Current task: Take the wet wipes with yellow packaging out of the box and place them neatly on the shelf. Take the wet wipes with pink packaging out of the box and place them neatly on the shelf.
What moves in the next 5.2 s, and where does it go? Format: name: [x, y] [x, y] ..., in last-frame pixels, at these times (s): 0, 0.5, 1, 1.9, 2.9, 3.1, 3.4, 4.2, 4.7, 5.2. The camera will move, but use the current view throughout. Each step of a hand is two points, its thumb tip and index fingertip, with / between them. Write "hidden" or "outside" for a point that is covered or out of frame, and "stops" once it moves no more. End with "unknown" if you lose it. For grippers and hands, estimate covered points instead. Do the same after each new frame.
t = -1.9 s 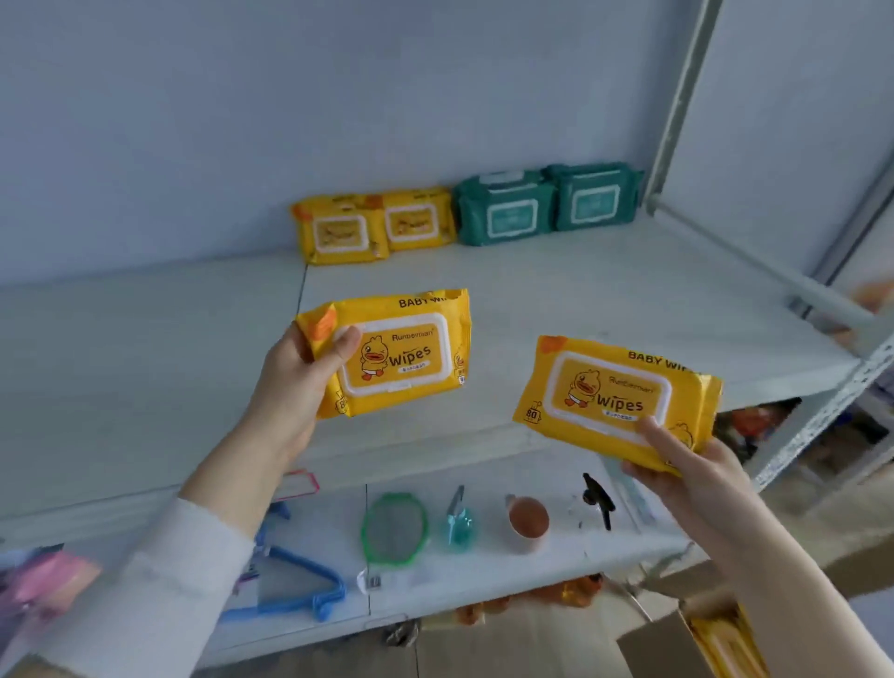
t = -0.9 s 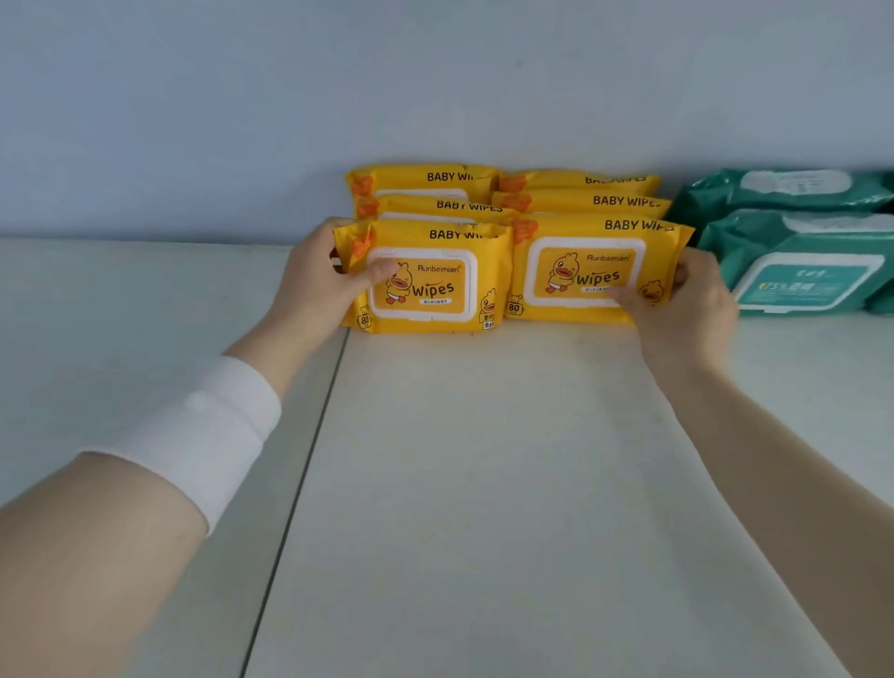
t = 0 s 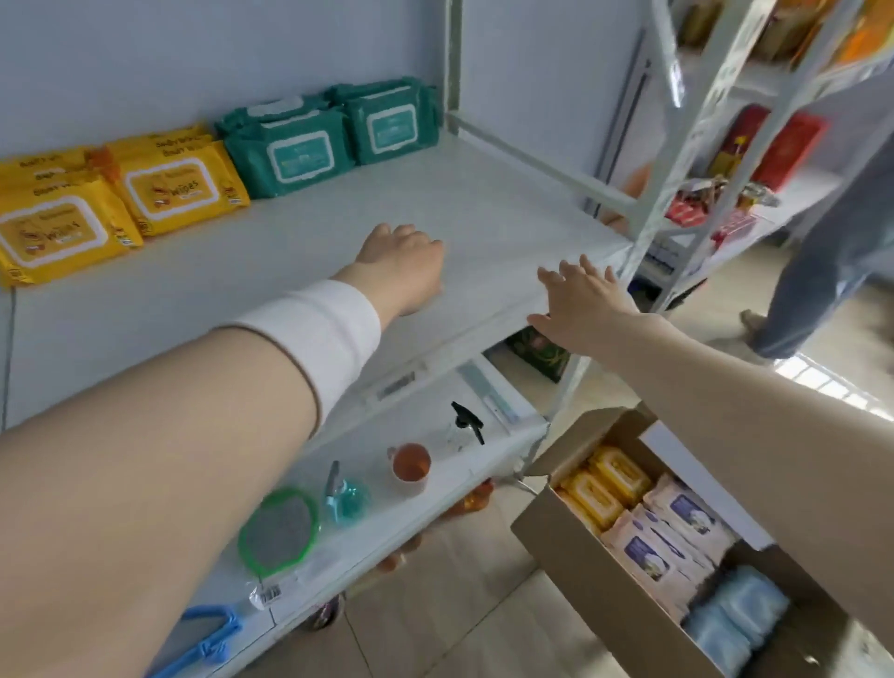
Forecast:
pink baby wipes pack: [645, 556] [645, 556] [645, 556] [651, 564] [626, 491] [503, 523] outside outside outside outside
pink baby wipes pack: [670, 538] [670, 538] [670, 538] [672, 541] [734, 496] [648, 467] [335, 474] outside outside outside
left hand: [435, 276]/[431, 249] [721, 448]/[707, 421] [650, 537]/[629, 504] [642, 551]/[636, 540] [623, 521]/[565, 479] [484, 583]/[427, 502] outside outside outside outside
right hand: [526, 310]/[541, 266] [808, 513]/[824, 494] [703, 581]/[723, 582] [681, 554]/[688, 559] [765, 505]/[732, 488] [685, 464]/[659, 453] [369, 476]/[350, 441] outside outside outside

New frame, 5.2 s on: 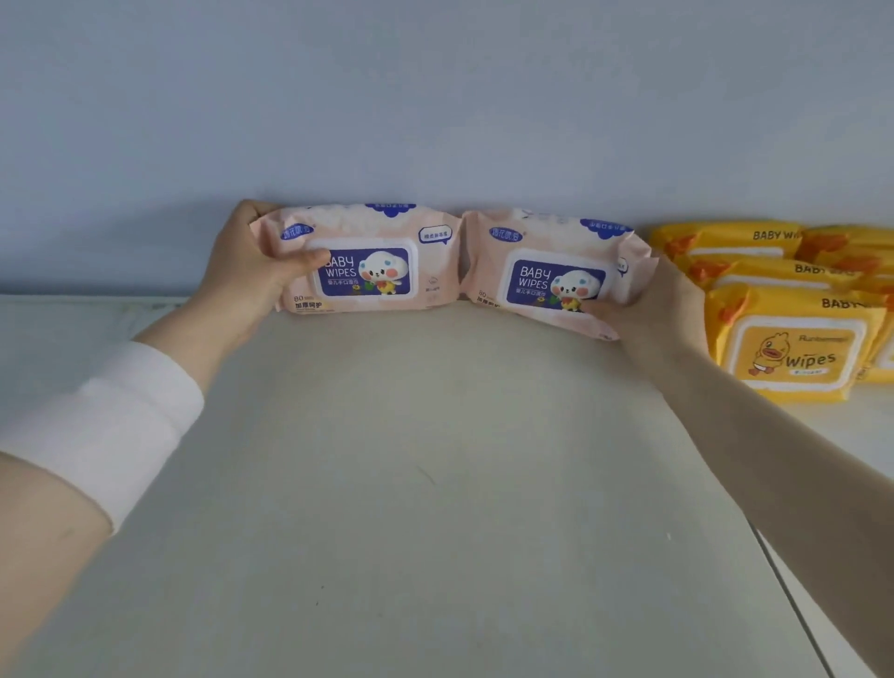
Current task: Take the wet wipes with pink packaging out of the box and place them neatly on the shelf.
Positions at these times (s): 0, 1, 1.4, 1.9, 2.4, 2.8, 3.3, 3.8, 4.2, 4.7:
pink baby wipes pack: [363, 261] [369, 237] stops
pink baby wipes pack: [556, 275] [554, 247] stops
left hand: [325, 256]/[295, 217] [535, 339]/[529, 269] outside outside outside outside outside outside outside unknown
right hand: [584, 292]/[621, 255] [662, 378]/[686, 294] outside unknown

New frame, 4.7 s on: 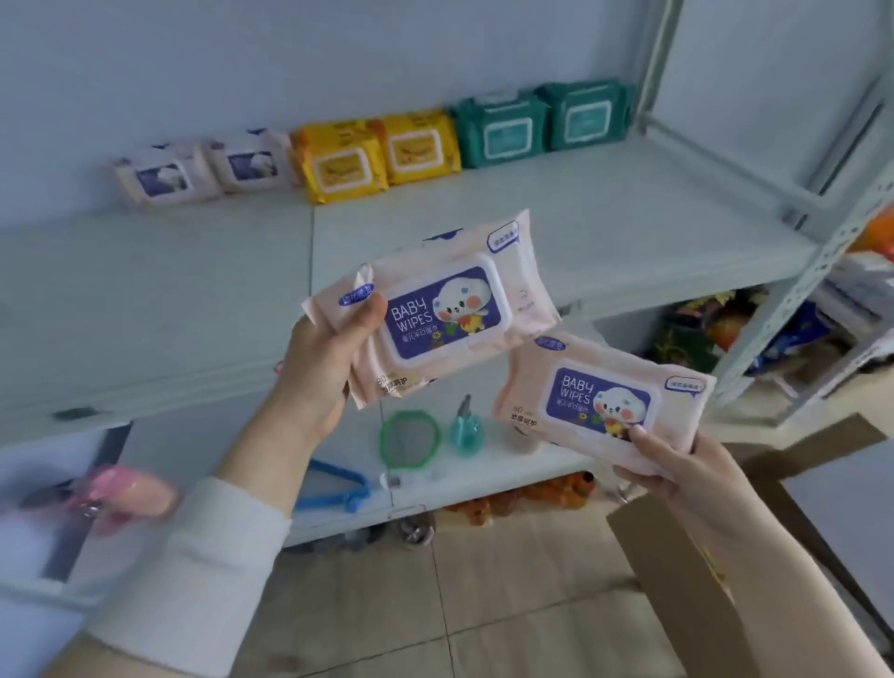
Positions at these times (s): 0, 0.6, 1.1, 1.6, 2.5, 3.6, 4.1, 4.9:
pink baby wipes pack: [436, 308] [120, 225] [136, 187] [163, 182] hidden hidden hidden hidden
pink baby wipes pack: [603, 401] [269, 212] [268, 180] [276, 176] [255, 161] stops
pink baby wipes pack: [736, 634] [736, 634] [736, 634] [736, 634] [736, 634] [736, 634] [736, 637] [828, 667]
left hand: [396, 297]/[398, 288] [83, 219]/[90, 208] [111, 181]/[115, 172] [148, 180]/[123, 158] [512, 189]/[526, 159] [797, 605]/[784, 577] [812, 580]/[784, 540] [817, 572]/[802, 559]
right hand: [638, 429]/[623, 408] [252, 212]/[295, 208] [268, 186]/[283, 168] [279, 178]/[309, 153] [582, 248]/[608, 209] outside [745, 642]/outside [837, 660]/[820, 677]

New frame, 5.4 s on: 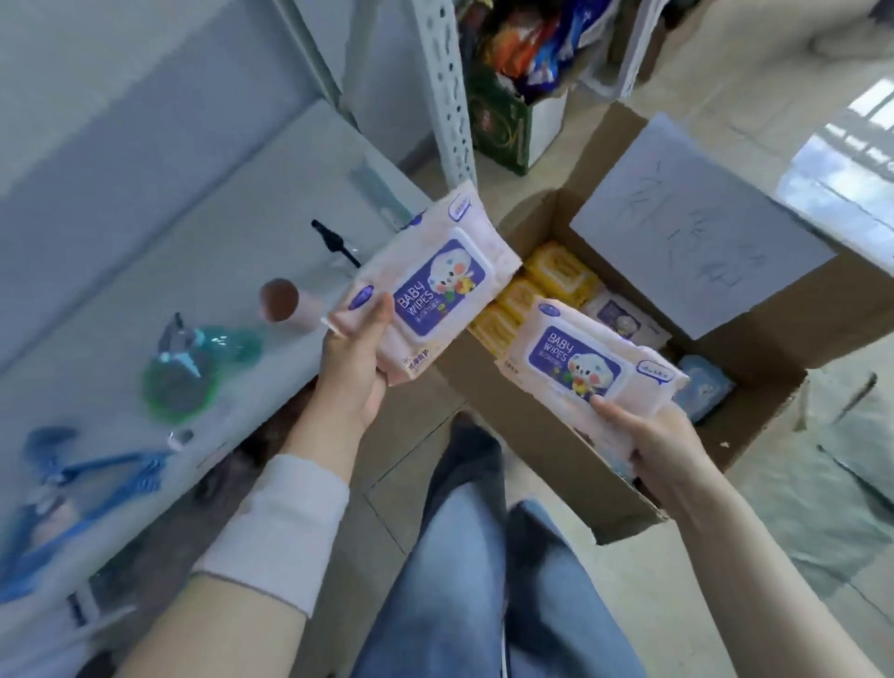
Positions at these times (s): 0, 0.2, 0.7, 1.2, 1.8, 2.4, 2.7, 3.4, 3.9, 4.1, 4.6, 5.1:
pink baby wipes pack: [430, 285] [168, 322] outside outside outside outside stops
pink baby wipes pack: [587, 368] [452, 375] outside outside outside outside stops
pink baby wipes pack: [626, 322] [626, 322] [626, 322] [626, 322] [626, 322] [626, 322] [626, 322] [626, 322] [626, 322] [626, 322] [630, 337] [635, 342]
left hand: [394, 293]/[394, 278] [102, 350]/[97, 336] outside outside outside outside outside [487, 174]/[505, 124] [575, 337]/[570, 313] [600, 332]/[589, 322] [607, 318]/[586, 323] [635, 327]/[611, 309]
right hand: [584, 394]/[589, 374] [467, 407]/[473, 368] outside outside outside outside outside [635, 296]/[672, 249] [621, 432]/[634, 422] [576, 409]/[594, 409] [558, 390]/[560, 408] [563, 385]/[568, 388]

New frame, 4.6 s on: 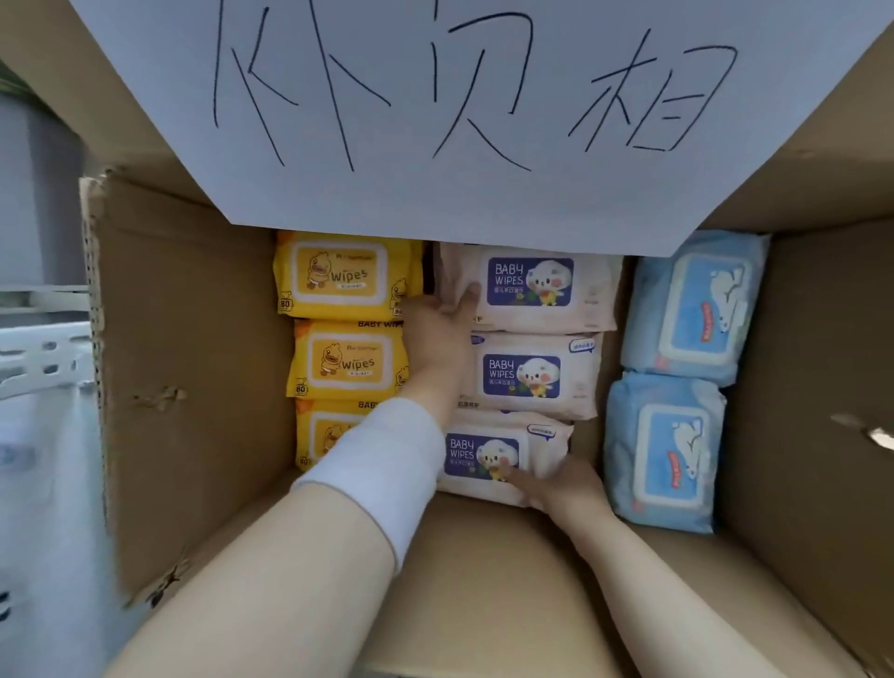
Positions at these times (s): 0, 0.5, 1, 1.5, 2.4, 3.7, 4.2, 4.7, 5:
pink baby wipes pack: [531, 284] [544, 285] [552, 292] [503, 325] hidden hidden hidden hidden hidden
pink baby wipes pack: [496, 456] [488, 453] [522, 466] [552, 506] hidden hidden hidden hidden hidden
left hand: [471, 285]/[449, 309] [526, 264]/[466, 251] [529, 277]/[483, 251] [461, 318]/[431, 301] unknown
right hand: [496, 461]/[522, 467] [496, 459]/[508, 446] [534, 462]/[553, 451] [559, 521]/[576, 485] unknown

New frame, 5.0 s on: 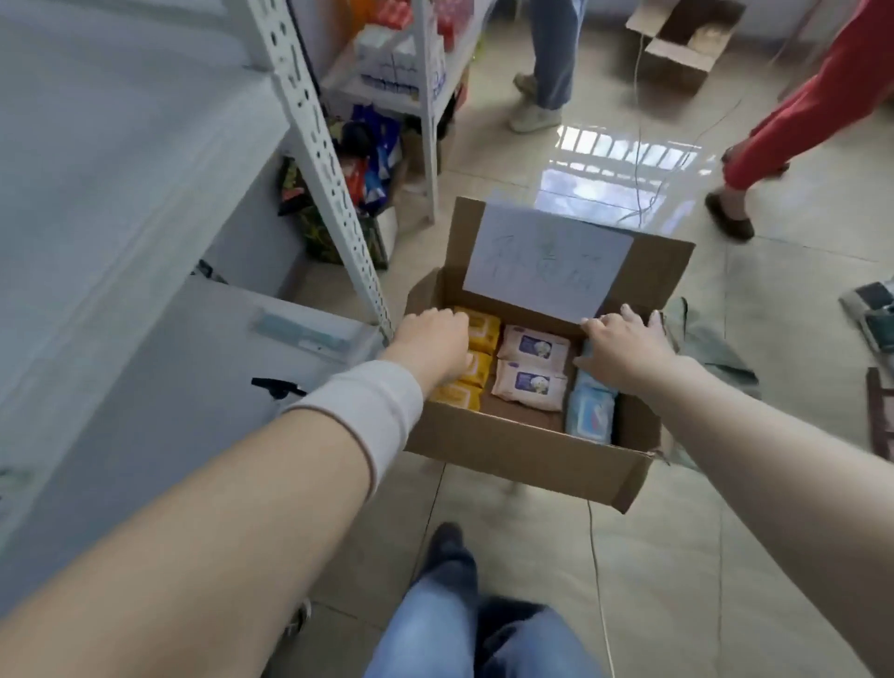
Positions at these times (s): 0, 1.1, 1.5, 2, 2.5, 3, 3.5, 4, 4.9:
pink baby wipes pack: [535, 348] [536, 352] [541, 347] [501, 307] outside hidden hidden hidden hidden
pink baby wipes pack: [531, 384] [529, 385] [536, 389] [583, 372] [391, 401] hidden hidden outside hidden
left hand: [473, 343]/[462, 318] [526, 338]/[500, 327] [537, 339]/[532, 338] [491, 288]/[479, 300] outside unknown
right hand: [575, 352]/[584, 317] [531, 386]/[558, 395] [542, 389]/[548, 397] [585, 386]/[591, 380] [441, 429]/[409, 367] unknown

